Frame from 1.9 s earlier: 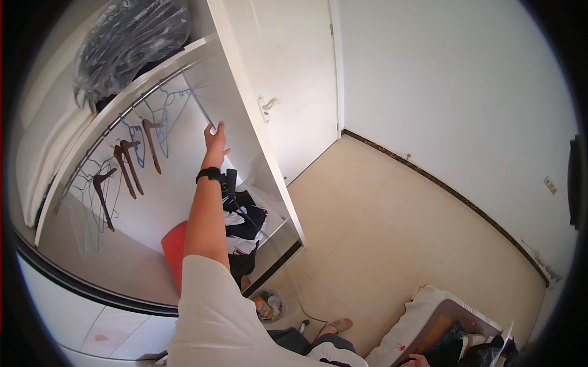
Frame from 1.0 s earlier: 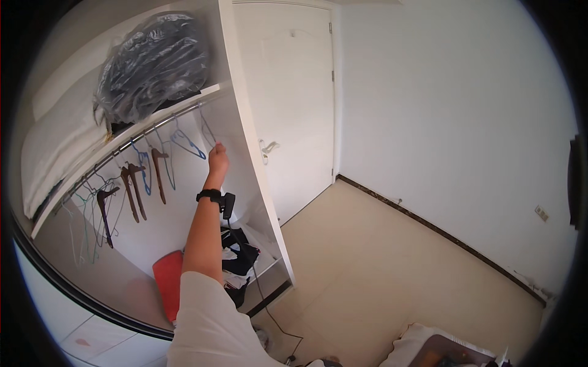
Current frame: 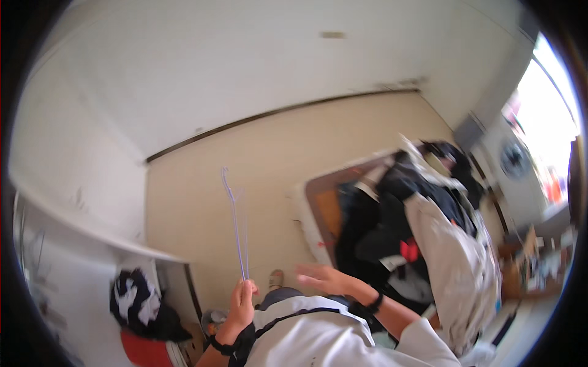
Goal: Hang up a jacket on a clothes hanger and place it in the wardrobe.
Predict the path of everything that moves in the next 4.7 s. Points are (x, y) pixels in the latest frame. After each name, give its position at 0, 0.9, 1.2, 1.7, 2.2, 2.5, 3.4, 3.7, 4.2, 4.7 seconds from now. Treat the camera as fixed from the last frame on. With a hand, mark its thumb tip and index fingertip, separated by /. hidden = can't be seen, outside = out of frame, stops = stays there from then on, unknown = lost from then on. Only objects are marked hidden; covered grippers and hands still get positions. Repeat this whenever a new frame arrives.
lavender clothes hanger: (239, 229) (419, 315) (421, 329) (470, 265) (474, 279) (466, 342) (437, 340) (415, 341) (422, 330) (459, 363)
beige jacket: (455, 266) (455, 266) (455, 266) (455, 266) (457, 284) (450, 300) (405, 308) (408, 303) (392, 297) (408, 329)
left hand: (245, 282)/(254, 292) (312, 268)/(312, 270) (338, 260)/(338, 260) (327, 254)/(325, 254) (380, 260)/(378, 259) (392, 277)/(399, 265) (433, 280)/(428, 284) (434, 302)/(434, 298) (346, 334)/(353, 328) (327, 311)/(344, 305)
right hand: (302, 279)/(298, 270) (372, 336)/(379, 333) (381, 345)/(385, 346) (450, 292)/(461, 293) (442, 302)/(452, 300) (422, 343)/(435, 339) (397, 326)/(410, 321) (407, 337)/(392, 318) (402, 299)/(399, 291) (433, 366)/(439, 352)

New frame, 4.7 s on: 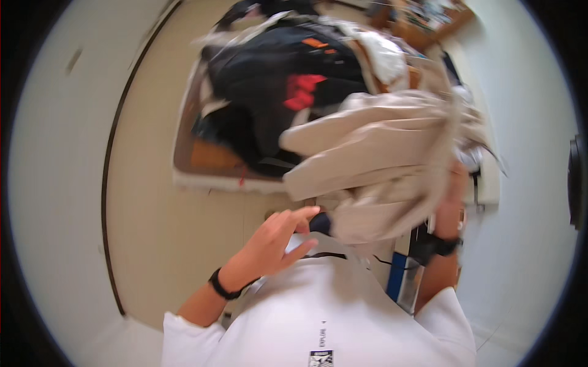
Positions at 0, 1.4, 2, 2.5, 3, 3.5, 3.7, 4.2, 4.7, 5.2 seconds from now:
beige jacket: (386, 161) (382, 128) (364, 166) (368, 187) (369, 185) (375, 183) (374, 184) (390, 205) (397, 205) (390, 203)
left hand: (308, 242)/(311, 222) (335, 315)/(335, 317) (303, 304)/(301, 304) (356, 153)/(352, 146) (335, 203)/(333, 197) (273, 326)/(272, 325) (217, 318)/(214, 317) (260, 302)/(254, 298) (285, 302)/(281, 299) (283, 308)/(278, 307)
right hand: (449, 162)/(438, 147) (423, 135)/(431, 123) (409, 161)/(420, 146) (407, 175)/(402, 171) (404, 177)/(403, 171) (418, 167)/(416, 160) (425, 172)/(423, 165) (439, 201)/(435, 194) stops

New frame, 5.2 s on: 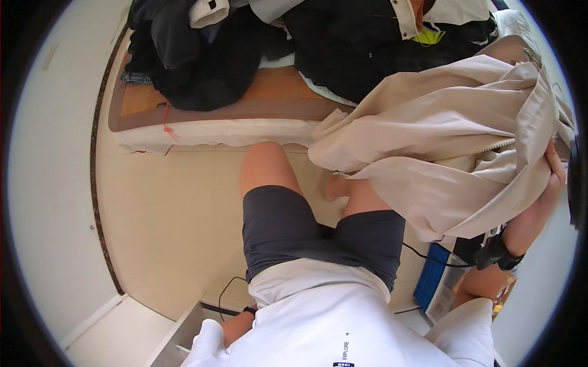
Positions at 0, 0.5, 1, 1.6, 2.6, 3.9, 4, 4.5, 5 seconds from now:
lavender clothes hanger: hidden hidden (559, 168) (526, 237) (558, 225) (460, 204) (481, 199) (519, 152) (547, 132)
beige jacket: (450, 142) (449, 145) (453, 164) (436, 220) (402, 181) (324, 166) (323, 161) (301, 151) (299, 165)
left hand: (264, 310)/(260, 307) (260, 313)/(255, 312) (199, 217)/(196, 228) (382, 248)/(399, 224) (215, 27)/(216, 30) (229, 137)/(219, 128) (225, 123)/(217, 123) (109, 65)/(118, 64) (157, 115)/(162, 114)
right hand: (545, 140)/(534, 123) (542, 151)/(531, 135) (529, 185)/(520, 168) (452, 266)/(460, 228) (535, 202)/(532, 184) (446, 237)/(474, 226) (462, 244)/(491, 235) (489, 212)/(517, 203) (527, 179)/(552, 180)

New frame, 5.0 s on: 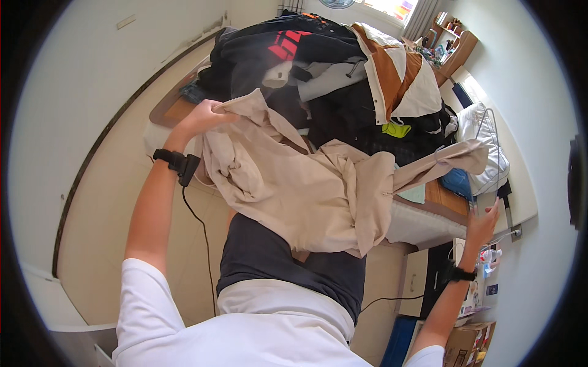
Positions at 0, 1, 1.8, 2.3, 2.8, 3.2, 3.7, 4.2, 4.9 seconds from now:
lavender clothes hanger: (484, 165) (426, 164) (317, 191) (326, 194) (314, 203) (297, 164) (319, 175) (275, 164) (286, 144)
beige jacket: (303, 188) (297, 186) (288, 175) (291, 191) (300, 202) (287, 206) (283, 205) (293, 187) (275, 200)
left hand: (233, 112)/(228, 117) (233, 87)/(228, 96) (273, 83)/(271, 96) (278, 174)/(295, 156) (253, 166)/(252, 159) (227, 156)/(230, 145) (237, 164)/(233, 154) (219, 155)/(205, 150) (219, 137)/(211, 139)
right hand: (476, 207)/(498, 197) (435, 215)/(426, 204) (354, 235)/(335, 228) (348, 233)/(332, 225) (350, 243)/(322, 230) (337, 178)/(328, 176) (304, 164)/(307, 151) (397, 112)/(390, 110) (362, 188)/(361, 161)

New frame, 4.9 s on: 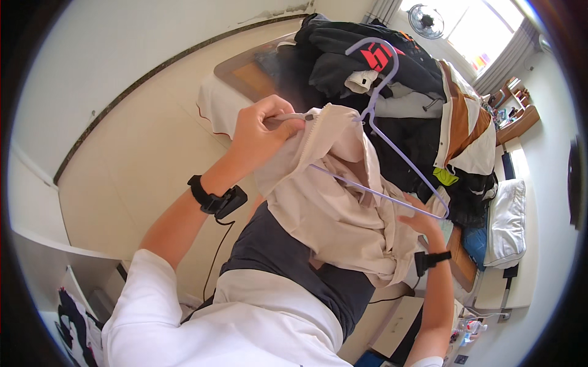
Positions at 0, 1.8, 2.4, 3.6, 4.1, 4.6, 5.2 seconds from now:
lavender clothes hanger: (367, 156) (321, 161) (331, 146) (417, 161) (527, 65) hidden (436, 144)
beige jacket: (335, 206) (312, 201) (344, 188) (369, 199) (437, 153) (462, 145) (366, 204)
left hand: (303, 121)/(291, 118) (265, 139)/(261, 135) (275, 140)/(267, 136) (355, 154)/(348, 142) (484, 22)/(465, 6) unknown
right hand: (398, 220)/(407, 194) (349, 204)/(350, 196) (427, 136)/(425, 151) (454, 200)/(456, 189) (545, 161)/(550, 142) unknown

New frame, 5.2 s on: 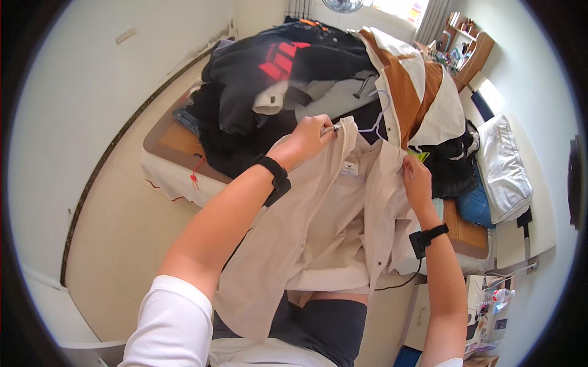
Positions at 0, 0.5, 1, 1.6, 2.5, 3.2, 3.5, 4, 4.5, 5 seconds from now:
lavender clothes hanger: (371, 138) (361, 151) stops
beige jacket: (326, 225) (324, 229) (320, 227) (320, 227) (317, 216) (315, 217) (323, 213) (327, 212) stops
left hand: (335, 135)/(328, 132) (326, 144)/(326, 140) (290, 176)/(292, 162) (254, 323)/(267, 295) (257, 276)/(247, 263) (165, 147)/(163, 143) (334, 240)/(344, 210) (339, 272)/(367, 258) (335, 256)/(330, 247) (330, 246)/(321, 235)
right hand: (406, 166)/(404, 163) (387, 185)/(382, 173) (398, 273)/(398, 259) (365, 289)/(391, 278) (372, 284)/(379, 282) (453, 250)/(463, 237) (381, 248)/(397, 220) (374, 250)/(379, 229) (368, 258)/(365, 235) (346, 252)/(348, 239)

